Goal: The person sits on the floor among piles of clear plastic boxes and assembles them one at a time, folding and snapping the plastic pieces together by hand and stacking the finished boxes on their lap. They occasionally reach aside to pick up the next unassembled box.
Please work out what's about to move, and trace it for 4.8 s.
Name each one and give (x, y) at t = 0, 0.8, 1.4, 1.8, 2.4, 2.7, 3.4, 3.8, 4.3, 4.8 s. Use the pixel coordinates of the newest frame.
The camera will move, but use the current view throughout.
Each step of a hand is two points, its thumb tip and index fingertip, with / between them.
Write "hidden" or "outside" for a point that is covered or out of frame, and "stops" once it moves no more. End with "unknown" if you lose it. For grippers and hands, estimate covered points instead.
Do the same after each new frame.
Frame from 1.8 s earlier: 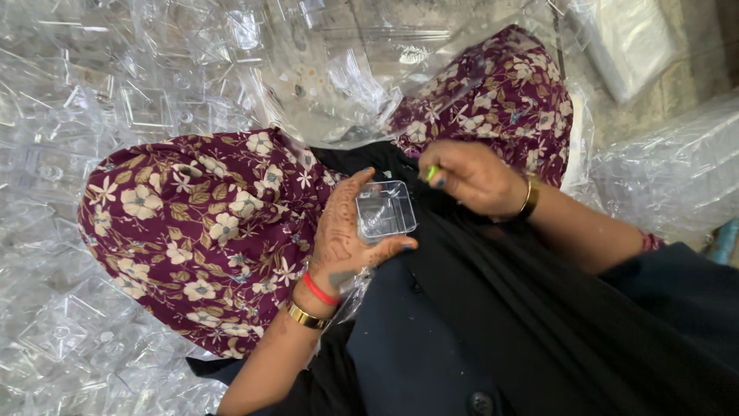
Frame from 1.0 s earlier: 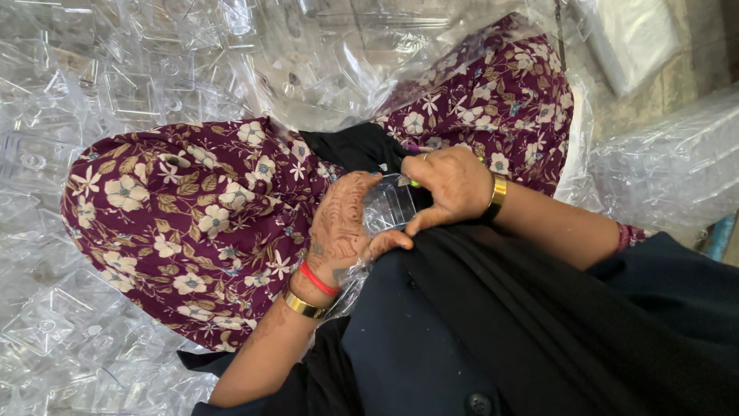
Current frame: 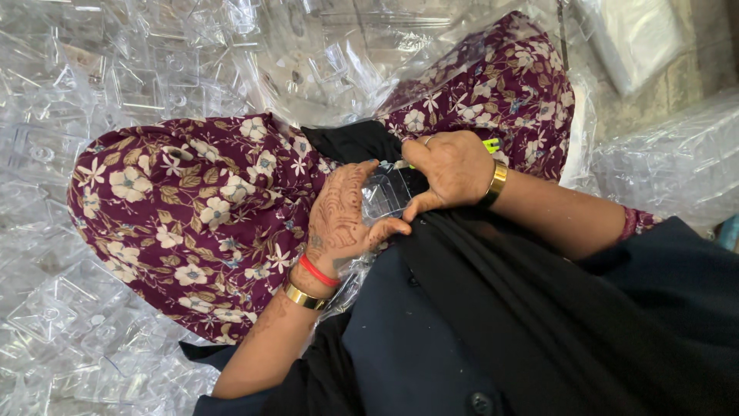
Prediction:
lime green utility knife: (456, 154) (463, 167) (470, 150) (470, 163) (476, 159) (447, 114) (350, 36) (455, 14) (471, 67) (491, 98)
stack of clear plastic boxes: (386, 195) (382, 196) (380, 195) (381, 185) (397, 183) (369, 192) hidden hidden hidden (369, 245)
clear plastic box: hidden hidden hidden hidden hidden hidden hidden (383, 72) (406, 91) (411, 128)
left hand: (411, 234)/(372, 162) (410, 227)/(371, 166) (415, 230)/(373, 158) (417, 223)/(374, 154) (420, 220)/(378, 150) (418, 184)/(378, 136) (403, 94)/(414, 79) (403, 84)/(357, 57) (426, 116)/(399, 64) (361, 133)/(385, 109)
right hand: (405, 219)/(418, 159) (405, 212)/(422, 175) (409, 212)/(428, 164) (410, 207)/(430, 175) (414, 204)/(433, 176) (426, 130)/(435, 117) (321, 35)/(316, 19) (425, 22)/(415, 9) (446, 73)/(433, 67) (457, 108)/(452, 105)

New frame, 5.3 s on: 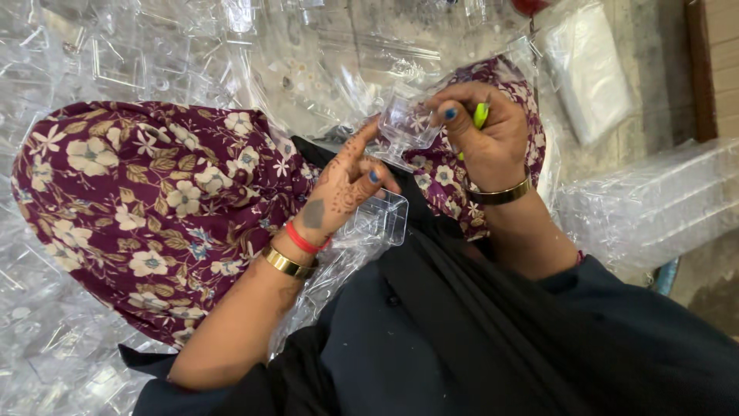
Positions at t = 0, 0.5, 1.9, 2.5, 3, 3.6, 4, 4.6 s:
lime green utility knife: (479, 117) (439, 194) (450, 171) (440, 154) (446, 148) (452, 173) (466, 192) (379, 210)
stack of clear plastic boxes: (376, 222) (376, 222) (376, 222) (376, 222) (376, 222) (376, 222) (381, 231) (321, 233)
clear plastic box: (406, 127) (384, 146) (400, 165) (395, 152) (392, 144) (395, 144) (397, 163) hidden
left hand: (379, 175)/(377, 118) (390, 186)/(383, 123) (383, 186)/(394, 134) (400, 196)/(380, 121) (396, 182)/(373, 117) (373, 157)/(378, 130) (367, 153)/(390, 138) (271, 204)/(276, 175)
right hand: (445, 109)/(439, 103) (401, 187)/(402, 169) (423, 190)/(451, 163) (414, 190)/(438, 146) (413, 181)/(431, 119) (418, 173)/(425, 149) (439, 190)/(432, 189) (367, 238)/(350, 175)

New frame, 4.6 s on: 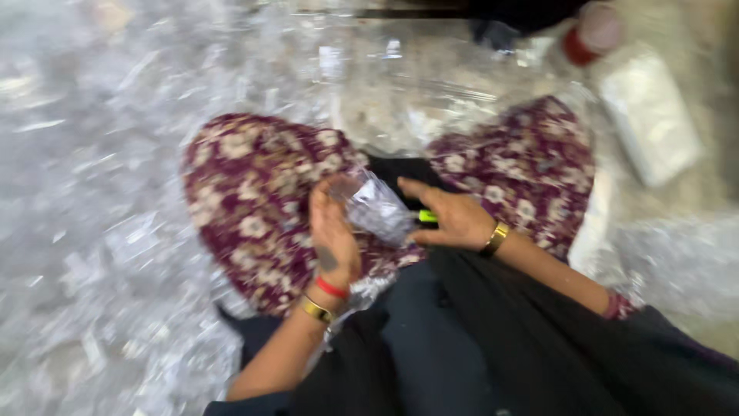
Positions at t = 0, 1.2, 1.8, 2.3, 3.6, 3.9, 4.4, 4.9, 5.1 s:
lime green utility knife: (427, 216) (431, 194) (434, 256) (423, 256) (420, 263) (424, 265) (452, 269) (444, 256) (451, 255)
stack of clear plastic boxes: (379, 210) (369, 214) (369, 228) stops
clear plastic box: hidden (182, 226) (366, 282) (386, 291) (396, 296) (397, 297) (396, 290) (371, 271) (402, 259)
left hand: (339, 197)/(345, 177) (157, 256)/(128, 255) (323, 292)/(336, 256) (340, 287)/(354, 260) (381, 257)/(399, 278) (384, 259)/(404, 268) (389, 255)/(399, 278) (328, 267)/(347, 245) (373, 273)/(374, 238)
right hand: (415, 240)/(404, 183) (411, 220)/(396, 161) (422, 270)/(420, 256) (424, 331)/(414, 247) (439, 337)/(415, 259) (437, 336)/(425, 260) (433, 322)/(443, 271) (429, 305)/(431, 248) (421, 297)/(416, 225)

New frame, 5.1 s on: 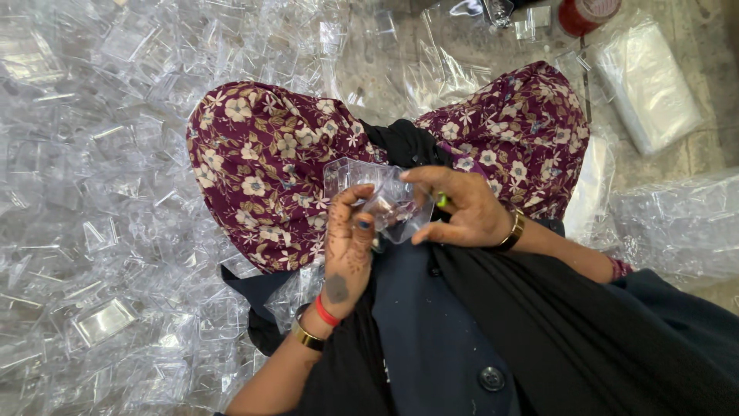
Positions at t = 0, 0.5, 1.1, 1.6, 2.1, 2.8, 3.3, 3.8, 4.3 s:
lime green utility knife: (442, 200) (443, 190) (405, 178) (410, 175) (410, 179) (430, 163) (440, 170) (418, 218) (411, 215)
stack of clear plastic boxes: (364, 183) (375, 189) (361, 185) (358, 182) (358, 187) (379, 171) (373, 178) stops
clear plastic box: (396, 206) (367, 194) (317, 180) (309, 187) (311, 192) hidden hidden hidden hidden
clear plastic box: hidden hidden hidden hidden hidden hidden (212, 211) (377, 242) (375, 243)
left hand: (369, 216)/(370, 190) (373, 226)/(341, 192) (302, 202)/(306, 197) (302, 205)/(305, 205) (308, 206)/(311, 208) (241, 189)/(225, 180) (194, 227)/(173, 196) (360, 226)/(359, 229) (375, 248)/(382, 254)
right hand: (415, 241)/(409, 173) (408, 211)/(407, 153) (399, 209)/(385, 159) (397, 199)/(387, 157) (402, 203)/(386, 164) (414, 186)/(404, 140) (414, 183)/(406, 145) (414, 227)/(407, 215) (406, 270)/(405, 215)

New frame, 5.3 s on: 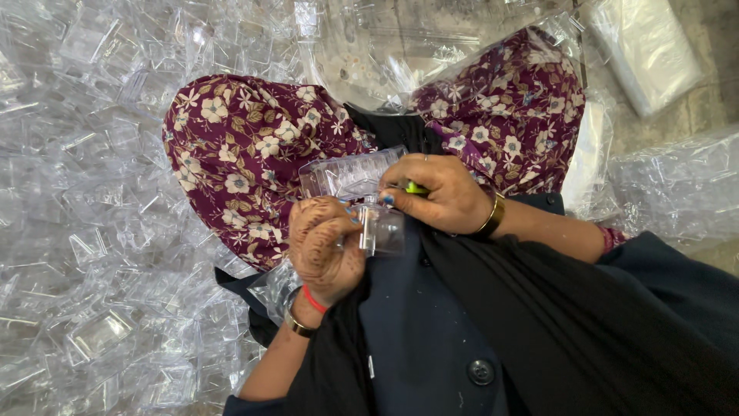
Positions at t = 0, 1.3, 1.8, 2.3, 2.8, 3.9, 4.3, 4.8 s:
lime green utility knife: (413, 188) (420, 191) (417, 192) (436, 179) (433, 190) (437, 176) (433, 181) (436, 170)
clear plastic box: (379, 229) (391, 228) (384, 221) (404, 221) (408, 229) (409, 210) (393, 213) (399, 197)
left hand: (365, 220)/(359, 221) (370, 224)/(379, 189) (372, 217)/(371, 182) (370, 213)/(363, 174) (356, 203)/(365, 190) (364, 209)/(352, 179) (365, 199)/(360, 191) (349, 180)/(360, 188)
right hand: (386, 199)/(383, 186) (401, 199)/(393, 187) (414, 197)/(385, 175) (408, 190)/(398, 184) (406, 203)/(398, 195) (411, 189)/(402, 184) (406, 185)/(399, 182) (410, 178)/(397, 163)

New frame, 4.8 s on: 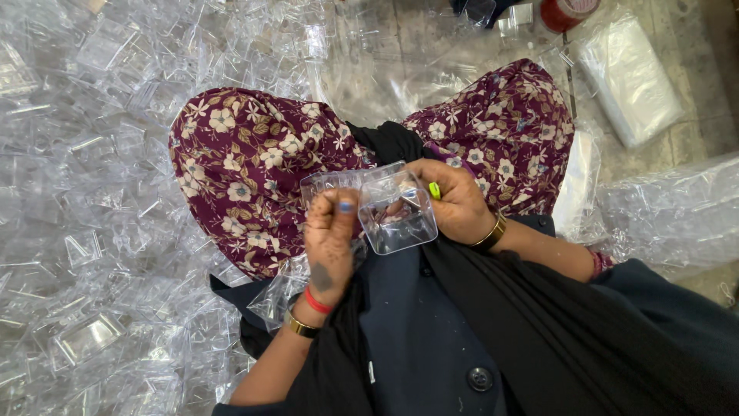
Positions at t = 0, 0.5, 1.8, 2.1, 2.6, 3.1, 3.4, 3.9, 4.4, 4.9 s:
lime green utility knife: (434, 191) (425, 199) (428, 184) (428, 189) (424, 197) (411, 192) (409, 201) (407, 197) (414, 200) (420, 220)
clear plastic box: (397, 215) (392, 228) (392, 222) (389, 216) (382, 201) (383, 231) (387, 237) (387, 238) (393, 242) (383, 235)
left hand: (349, 196)/(358, 204) (363, 210)/(368, 200) (372, 211)/(366, 182) (360, 207)/(358, 182) (378, 245)/(347, 173) (356, 249)/(372, 188) (363, 246)/(381, 195) (357, 242)/(386, 197) (375, 247)/(390, 201) (360, 244)/(370, 193)
right hand: (409, 197)/(396, 181) (402, 207)/(393, 194) (401, 190)/(395, 190) (399, 201)/(379, 180) (397, 207)/(378, 184) (427, 257)/(397, 187) (432, 279)/(402, 196) (434, 279)/(403, 190) (426, 276)/(415, 195) (407, 259)/(418, 208)

